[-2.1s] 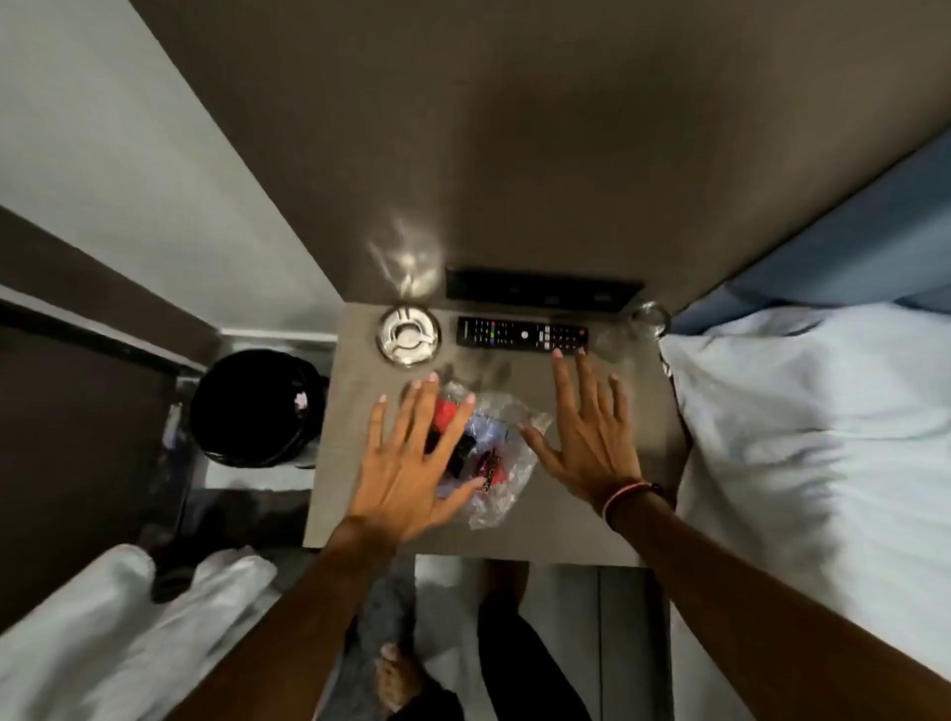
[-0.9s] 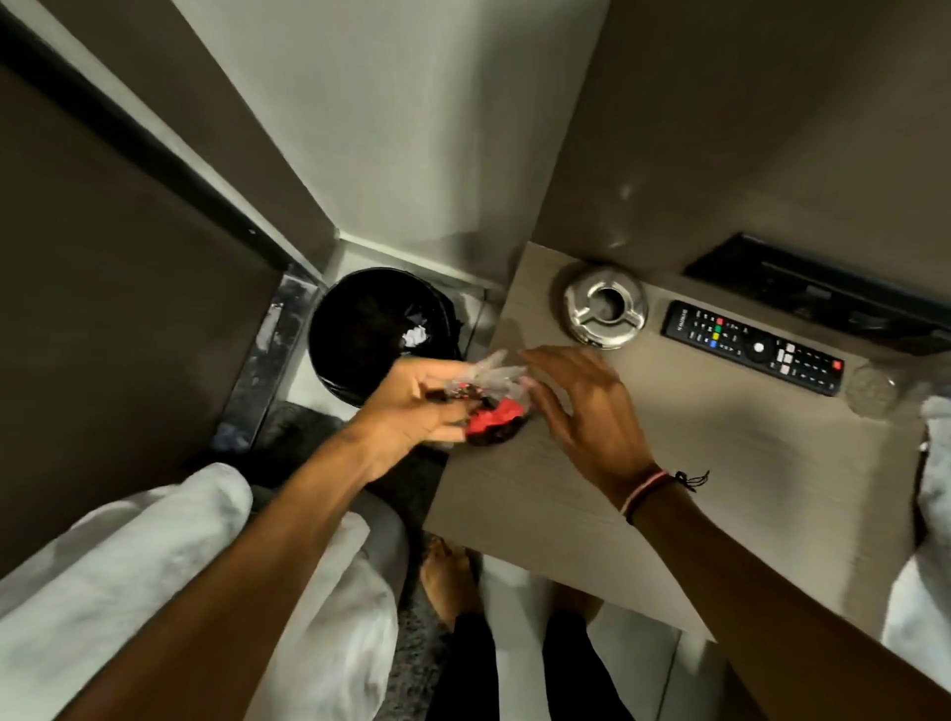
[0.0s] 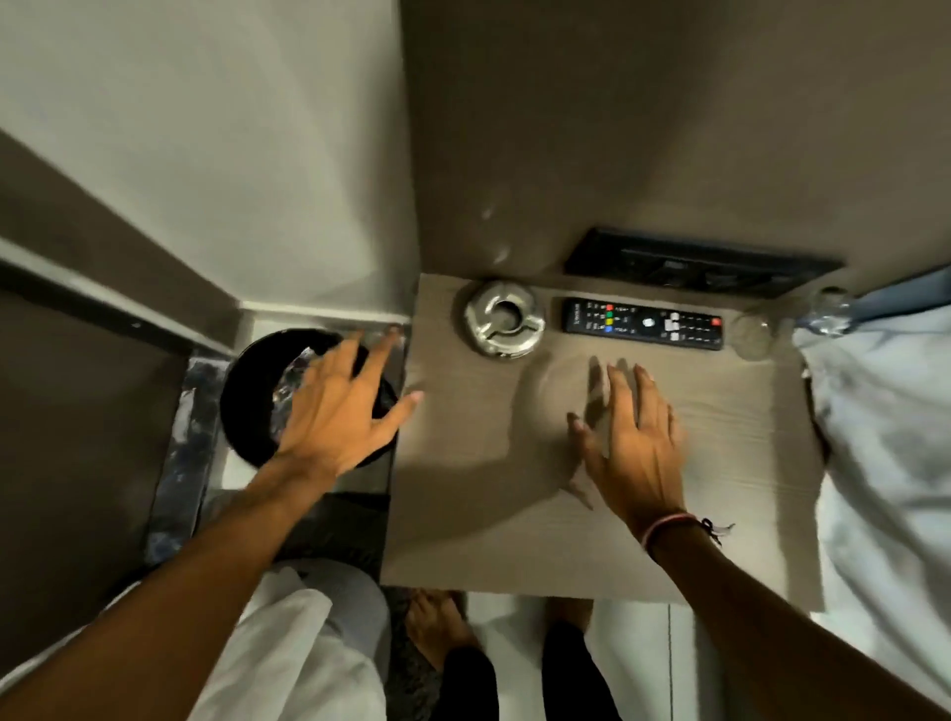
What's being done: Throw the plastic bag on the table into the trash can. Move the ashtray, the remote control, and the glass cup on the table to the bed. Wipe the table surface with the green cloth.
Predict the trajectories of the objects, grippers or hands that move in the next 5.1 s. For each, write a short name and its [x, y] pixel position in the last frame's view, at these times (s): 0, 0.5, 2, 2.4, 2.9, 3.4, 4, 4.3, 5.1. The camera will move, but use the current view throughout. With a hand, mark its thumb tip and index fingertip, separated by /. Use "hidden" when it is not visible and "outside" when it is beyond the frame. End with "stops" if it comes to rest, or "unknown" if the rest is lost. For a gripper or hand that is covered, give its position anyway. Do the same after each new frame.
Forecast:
round metal ashtray: [504, 320] [511, 315] outside outside outside outside outside outside hidden
black remote control: [642, 323] [634, 328] outside outside outside outside outside outside hidden
clear glass cup: [792, 323] [792, 323] [792, 323] [792, 323] [834, 334] outside outside outside hidden
left hand: [417, 393]/[388, 338] [534, 361]/[519, 286] outside outside [840, 342]/[846, 334] outside outside outside outside
right hand: [578, 417]/[615, 369] [643, 351]/[641, 307] outside outside outside outside outside outside outside

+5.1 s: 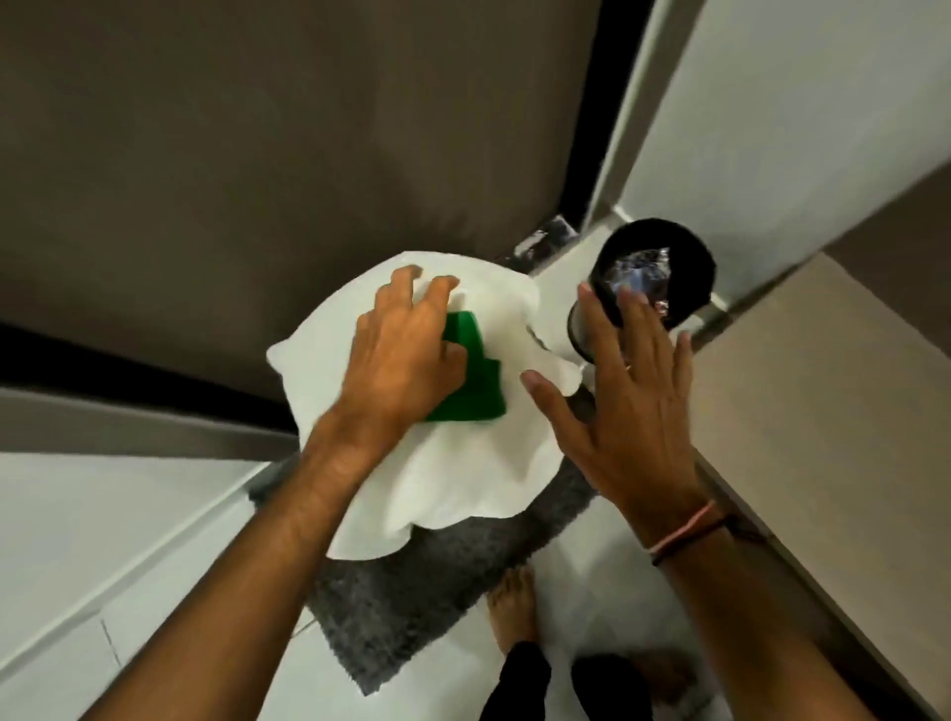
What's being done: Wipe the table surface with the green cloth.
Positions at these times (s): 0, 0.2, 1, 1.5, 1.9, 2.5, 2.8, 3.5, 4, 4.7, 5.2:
green cloth: [467, 372] [427, 376] [919, 475] outside outside [759, 372] [902, 496] outside [841, 299] outside [914, 305]
left hand: [451, 348]/[447, 278] [406, 391]/[406, 319] outside/[906, 415] [876, 490]/[856, 465] [753, 400]/[742, 363] [711, 347]/[719, 317] [783, 376]/[785, 347] [796, 344]/[805, 309] [775, 315]/[785, 276] [846, 331]/[851, 289] [760, 276]/[762, 237]
right hand: [531, 369]/[590, 287] [453, 372]/[508, 298] [888, 495]/[888, 452] outside outside [713, 359]/[756, 341] [862, 492]/[908, 480] [897, 440]/outside [790, 304]/[823, 290] outside [830, 309]/[876, 294]

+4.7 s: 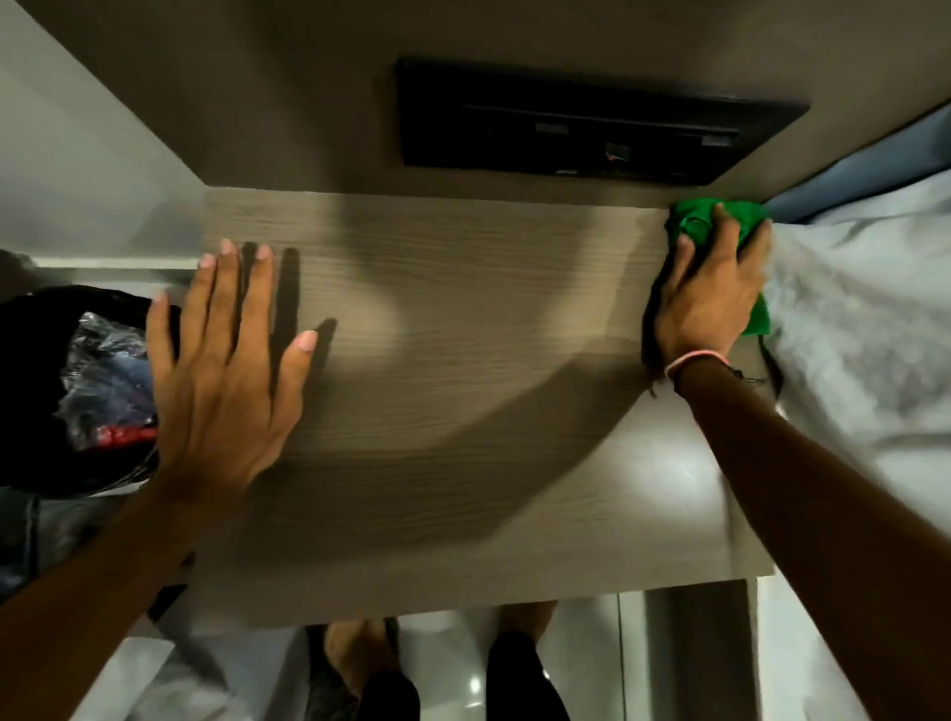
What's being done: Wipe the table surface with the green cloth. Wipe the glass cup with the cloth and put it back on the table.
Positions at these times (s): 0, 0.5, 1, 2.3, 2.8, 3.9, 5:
clear glass cup: hidden hidden hidden outside outside [504, 427] [588, 382]
green cloth: [716, 253] [267, 252] [187, 397] outside hidden [221, 488] hidden
left hand: [300, 324]/[247, 252] [98, 363]/[27, 293] [68, 382]/[13, 303] outside outside [268, 455]/[299, 348] [354, 415]/[413, 301]
right hand: [692, 234]/[721, 212] [289, 271]/[313, 202] [243, 455]/[213, 390] outside outside [567, 393]/[490, 342] [591, 342]/[523, 319]

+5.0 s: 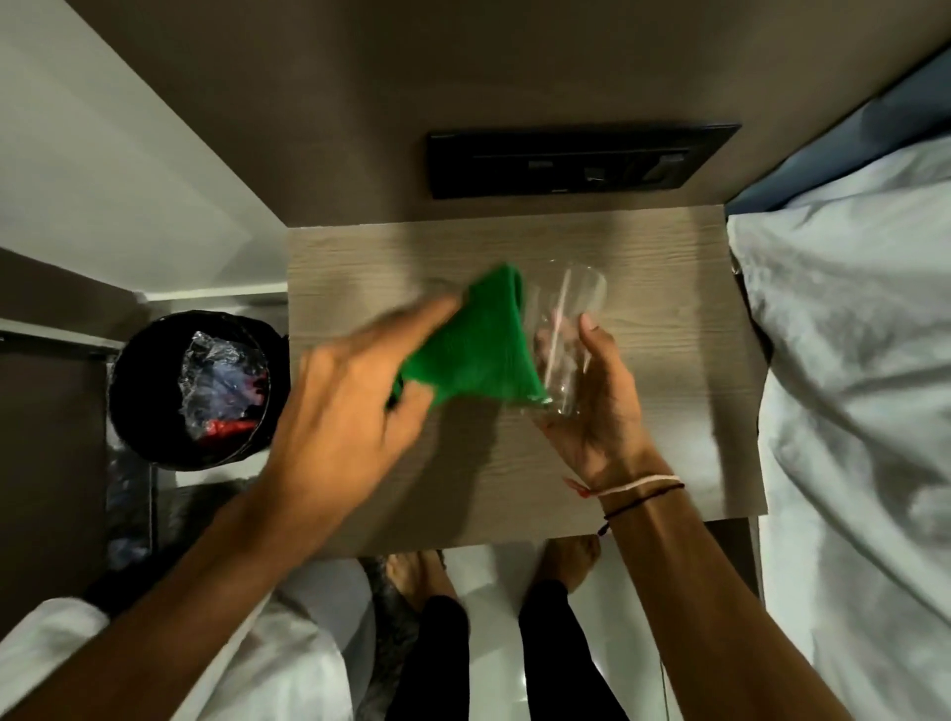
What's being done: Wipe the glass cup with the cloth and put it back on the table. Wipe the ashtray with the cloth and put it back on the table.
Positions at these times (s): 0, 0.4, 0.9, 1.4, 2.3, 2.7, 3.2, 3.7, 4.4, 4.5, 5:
round metal ashtray: outside outside outside outside outside outside outside outside outside outside [587, 318]
clear glass cup: [562, 336] [567, 317] [546, 373] [540, 367] [707, 254] [723, 225] [703, 213] stops
green cloth: [475, 346] [543, 376] [541, 320] [533, 295] [515, 392] [615, 364] outside hidden hidden hidden [665, 484]
left hand: [415, 371]/[448, 294] [473, 404]/[539, 343] [502, 359]/[558, 297] [492, 328]/[557, 261] [438, 411]/[480, 371] [493, 391]/[552, 353] [782, 278]/[943, 155] outside outside outside [445, 487]/[576, 400]
right hand: [572, 315]/[528, 306] [577, 326]/[531, 314] [593, 318]/[524, 309] [556, 329]/[518, 315] [721, 240]/[660, 244] [722, 218]/[677, 205] outside outside outside outside [654, 267]/[546, 284]

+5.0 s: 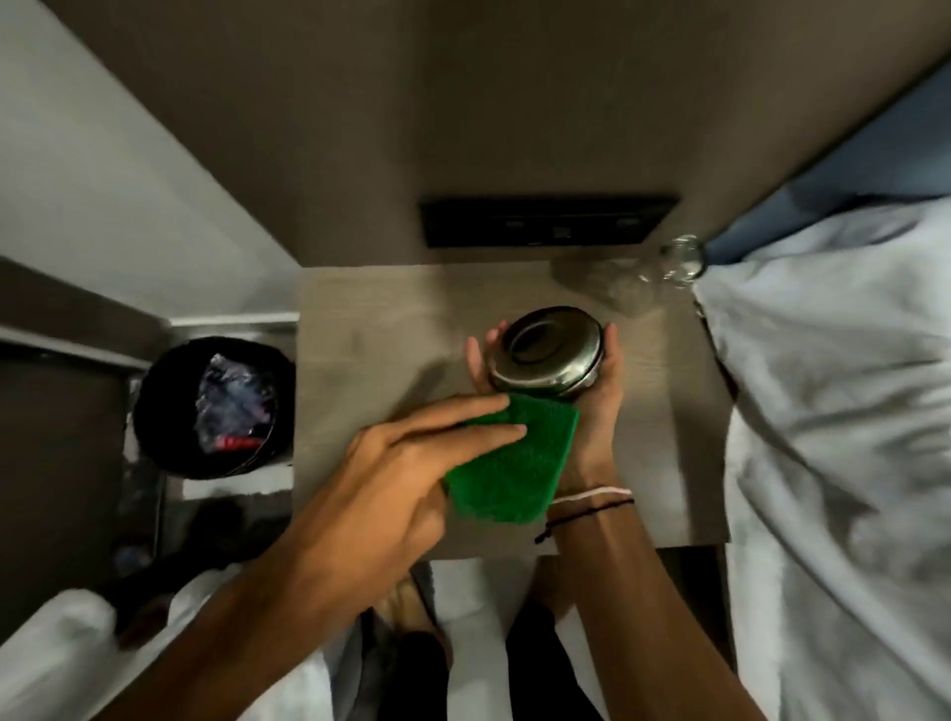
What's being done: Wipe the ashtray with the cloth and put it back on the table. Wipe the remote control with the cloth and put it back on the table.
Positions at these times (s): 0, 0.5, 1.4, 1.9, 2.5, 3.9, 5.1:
round metal ashtray: [545, 354] [403, 370] [366, 326] [355, 308] stops
black remote control: hidden hidden hidden hidden hidden [937, 594] [538, 398]
green cloth: [510, 458] [384, 305] [254, 403] [246, 415] [625, 354] outside [556, 267]
left hand: [409, 486]/[519, 420] [332, 366]/[381, 285] [223, 428]/[252, 382] [220, 435]/[244, 388] [530, 393]/[614, 308] outside [492, 287]/[550, 243]
right hand: [595, 314]/[512, 324] [448, 301]/[402, 299] [397, 291]/[384, 305] [382, 288]/[383, 304] [720, 347]/[784, 311] outside [564, 343]/[516, 333]

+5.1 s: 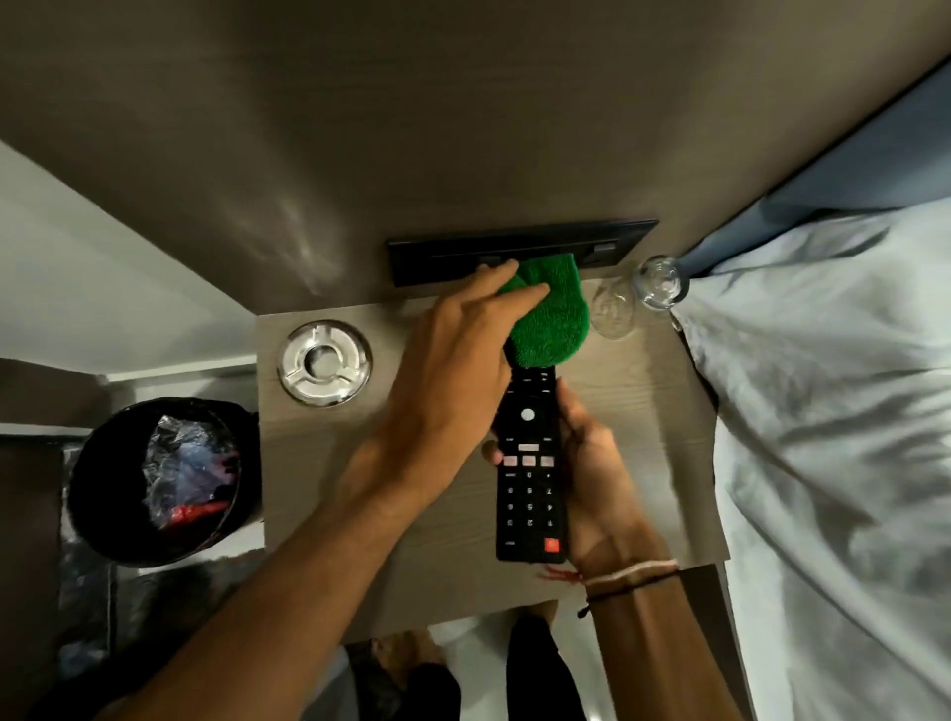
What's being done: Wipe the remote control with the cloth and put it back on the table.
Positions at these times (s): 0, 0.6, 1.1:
black remote control: [529, 439] [526, 389] [504, 323]
green cloth: [544, 311] [523, 523] [364, 428]
left hand: [477, 339]/[534, 285] [446, 526]/[543, 478] [359, 453]/[366, 403]
right hand: [555, 384]/[503, 378] [556, 362]/[538, 371] [529, 337]/[523, 345]

